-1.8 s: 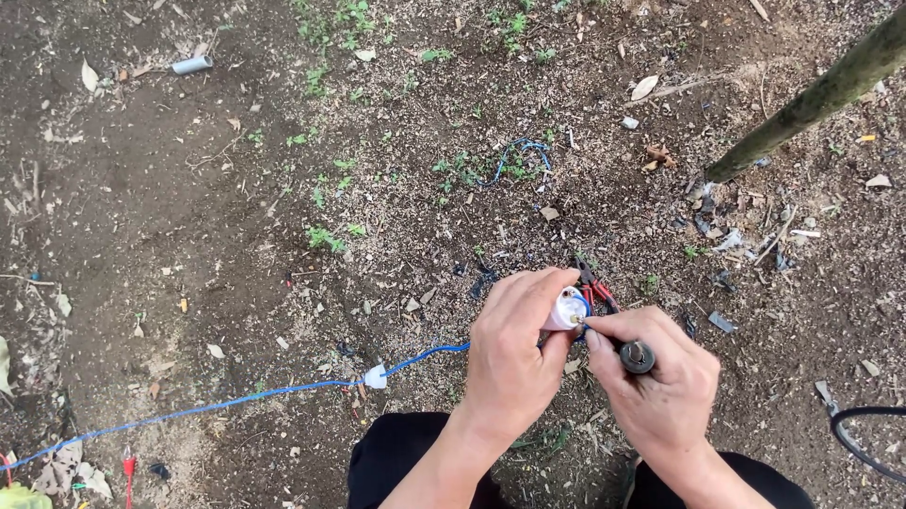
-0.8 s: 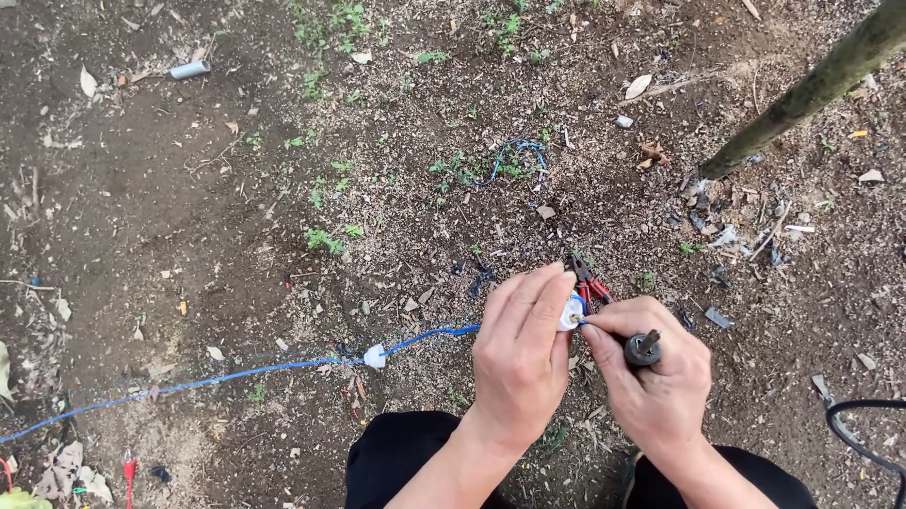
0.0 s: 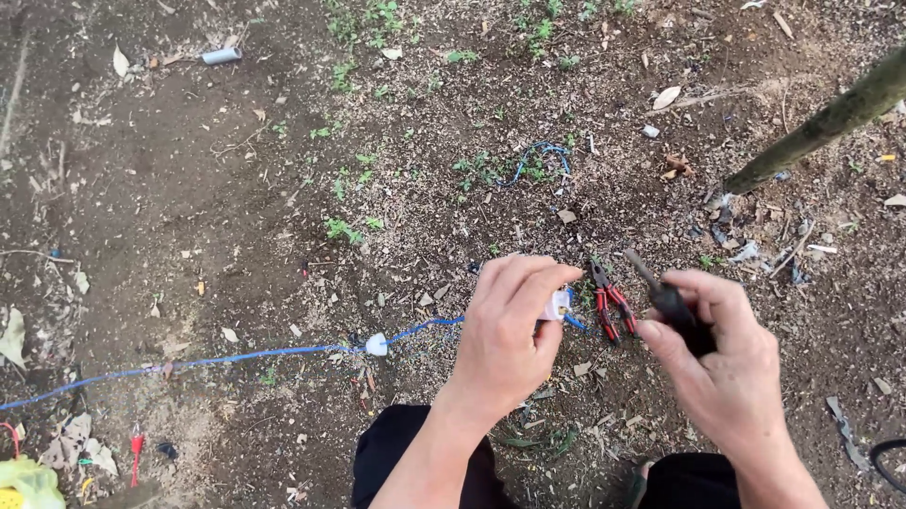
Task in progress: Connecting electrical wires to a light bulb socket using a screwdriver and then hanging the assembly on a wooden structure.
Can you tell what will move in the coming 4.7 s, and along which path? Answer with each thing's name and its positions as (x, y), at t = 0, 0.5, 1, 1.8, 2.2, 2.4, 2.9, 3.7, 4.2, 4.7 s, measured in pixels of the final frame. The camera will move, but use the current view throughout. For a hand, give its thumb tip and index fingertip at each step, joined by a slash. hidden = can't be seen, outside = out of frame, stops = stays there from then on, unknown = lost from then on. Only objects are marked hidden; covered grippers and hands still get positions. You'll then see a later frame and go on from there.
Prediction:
black-handled screwdriver: (674, 308) (623, 328) (619, 330) (604, 328) (603, 323) (603, 326) (604, 329) (604, 324) stops
white bulb socket body: (556, 304) (540, 298) (540, 301) (525, 297) (518, 296) (518, 298) (519, 299) (517, 296) (519, 291) (522, 288)
white socket cap: (377, 345) (354, 326) (373, 337) (353, 310) (362, 324) (353, 342) (361, 334) (357, 334) (366, 334) (360, 315)
long blue electrical wire: (283, 352) (274, 326) (286, 347) (277, 313) (276, 333) (276, 351) (275, 343) (277, 344) (281, 346) (281, 316)
left hand: (548, 305)/(574, 272) (532, 300)/(559, 269) (524, 294)/(558, 271) (506, 292)/(540, 266) (508, 289)/(537, 265) (504, 290)/(538, 268) (507, 294)/(540, 272) (502, 290)/(538, 268) (504, 290)/(538, 265) (511, 286)/(543, 261)
right hand: (644, 331)/(675, 280) (619, 340)/(620, 306) (621, 344)/(635, 322) (607, 352)/(611, 319) (611, 350)/(610, 312) (608, 345)/(621, 321) (616, 354)/(623, 321) (622, 346)/(629, 316) (616, 337)/(620, 304) (609, 343)/(626, 316)

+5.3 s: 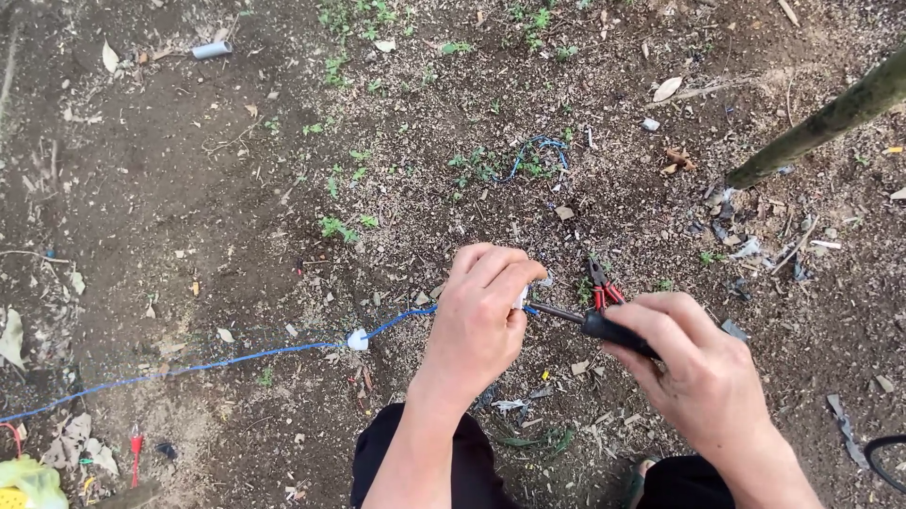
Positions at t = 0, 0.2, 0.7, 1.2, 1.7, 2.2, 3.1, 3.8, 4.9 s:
black-handled screwdriver: (603, 327) (600, 331) (599, 340) (586, 340) (588, 347) (581, 355) (662, 300) (680, 293) (806, 348)
white bulb socket body: (521, 297) (524, 300) hidden hidden hidden hidden (576, 339) (626, 288) (718, 307)
white socket cap: (358, 339) (354, 345) (357, 326) (355, 333) (366, 343) (358, 335) (367, 386) hidden (642, 305)
long blue electrical wire: (276, 352) (277, 358) (277, 333) (280, 340) (284, 358) (278, 342) (265, 398) (273, 382) (312, 402)
left hand: (506, 294)/(543, 272) (510, 295)/(545, 274) (507, 301)/(547, 277) (510, 295)/(547, 278) (521, 298)/(553, 288) (522, 305)/(554, 300) (580, 358)/(604, 322) (401, 359)/(391, 288) (643, 337)/(669, 297)
right hand: (605, 347)/(612, 312) (604, 352)/(607, 325) (590, 365)/(591, 323) (586, 361)/(588, 322) (592, 364)/(576, 331) (578, 376)/(572, 334) (628, 307)/(621, 293) (644, 306)/(648, 271) (721, 338)/(746, 354)

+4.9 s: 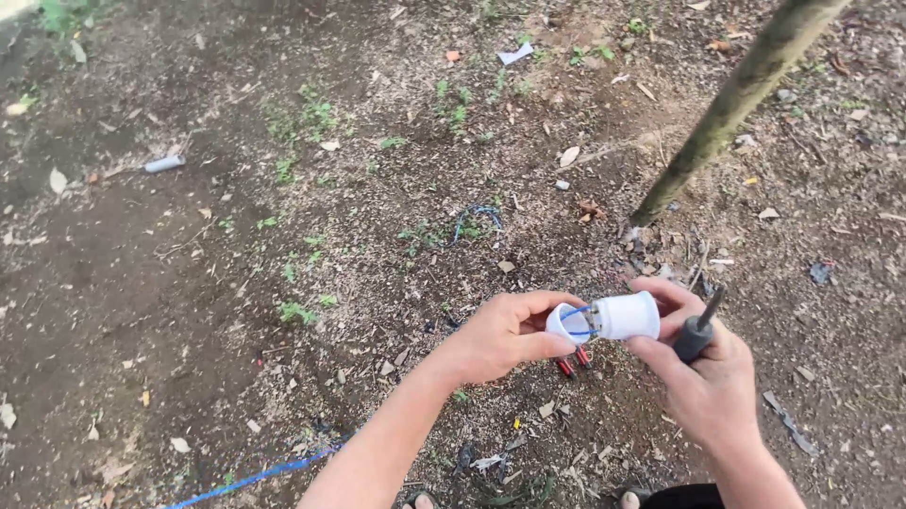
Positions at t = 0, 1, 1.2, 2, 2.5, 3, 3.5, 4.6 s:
black-handled screwdriver: (694, 335) (663, 379) (662, 390) (669, 400) (665, 386) (680, 390) (659, 399) (651, 403)
white bulb socket body: (626, 315) (608, 353) (608, 361) (612, 368) (608, 359) (614, 361) (604, 372) (597, 373)
white socket cap: (568, 324) (570, 351) (570, 360) (569, 362) (566, 353) (569, 357) (565, 371) (555, 370)
long blue electrical wire: (283, 468) (297, 452) (306, 449) (321, 440) (348, 449) (344, 455) (316, 459) (312, 465)
left hand: (573, 350)/(588, 315) (570, 354)/(595, 351) (572, 360)/(592, 369) (588, 381)/(599, 354) (590, 376)/(595, 336) (594, 388)/(597, 344) (571, 364)/(574, 401) (564, 335)/(573, 407)
right hand: (634, 341)/(655, 350) (612, 383)/(621, 334) (611, 393)/(620, 348) (618, 398)/(626, 360) (613, 393)/(622, 342) (618, 393)/(630, 352) (610, 405)/(611, 364) (604, 402)/(603, 377)

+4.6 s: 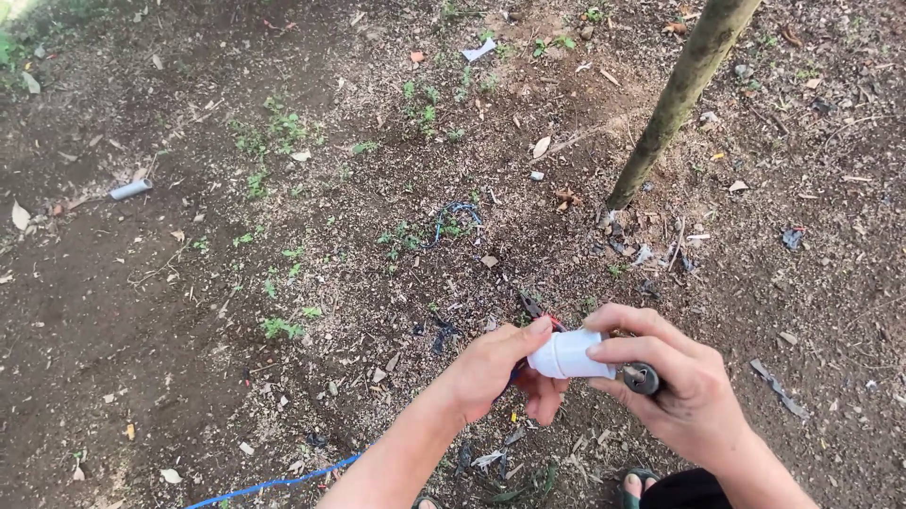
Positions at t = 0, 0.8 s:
black-handled screwdriver: (640, 378) (637, 319)
white bulb socket body: (585, 353) (598, 329)
white socket cap: (544, 355) (564, 333)
long blue electrical wire: (304, 476) (358, 445)
left hand: (550, 319)/(565, 390) (558, 345)/(560, 319)
right hand: (594, 381)/(592, 357) (603, 349)/(603, 308)

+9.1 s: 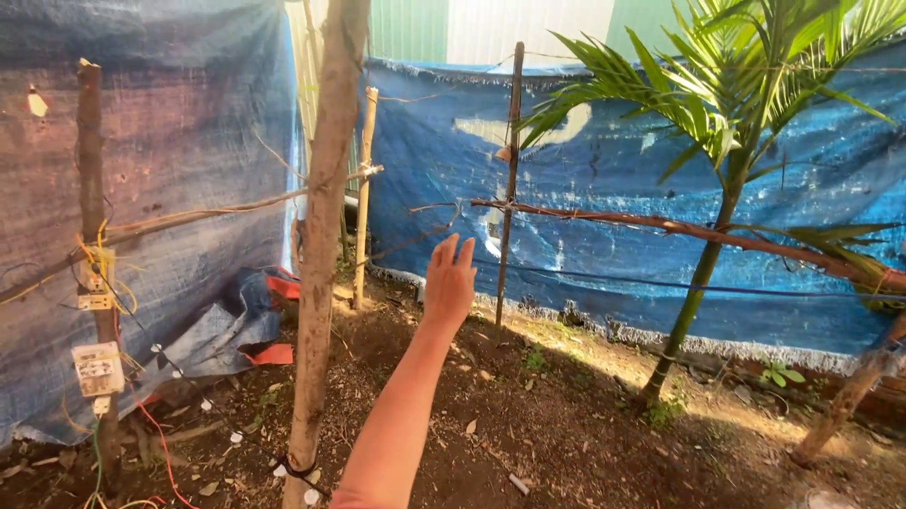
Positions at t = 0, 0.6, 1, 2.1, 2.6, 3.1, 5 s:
black-handled screwdriver: hidden hidden (891, 246) (764, 81) outside outside hidden
long blue electrical wire: hidden (592, 157) (562, 172) (662, 174) (771, 149) (620, 9) hidden
left hand: (472, 266)/(470, 236) (532, 145)/(522, 137) (545, 128)/(550, 135) (360, 197)/(356, 202) (365, 118)/(375, 126) outside unknown

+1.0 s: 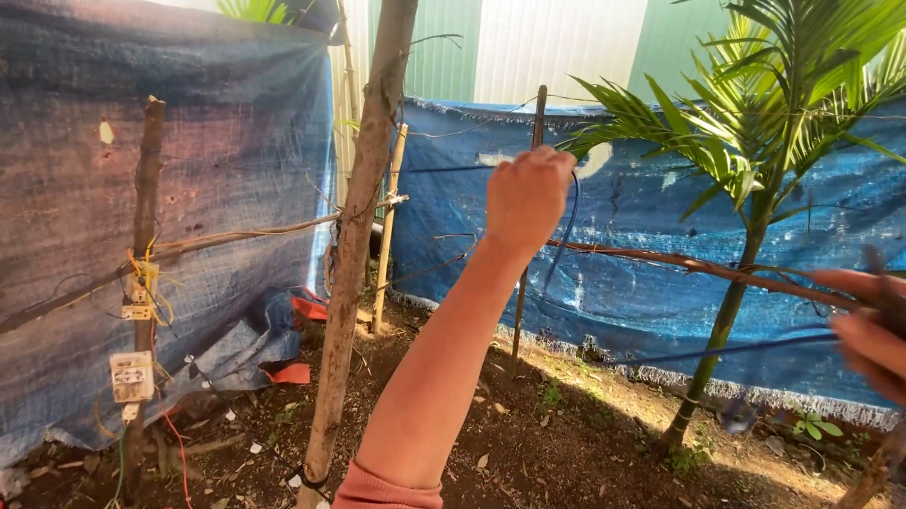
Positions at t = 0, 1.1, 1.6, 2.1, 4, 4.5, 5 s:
black-handled screwdriver: (889, 297) (753, 140) (848, 64) (624, 7) hidden hidden hidden
long blue electrical wire: (572, 212) (663, 219) (769, 199) (624, 73) hidden hidden hidden
left hand: (557, 171)/(561, 178) (385, 227)/(382, 231) (395, 157)/(403, 164) (404, 24)/(391, 54) unknown
right hand: (805, 308)/(785, 264) (707, 132)/(684, 162) (780, 64)/(771, 109) outside unknown

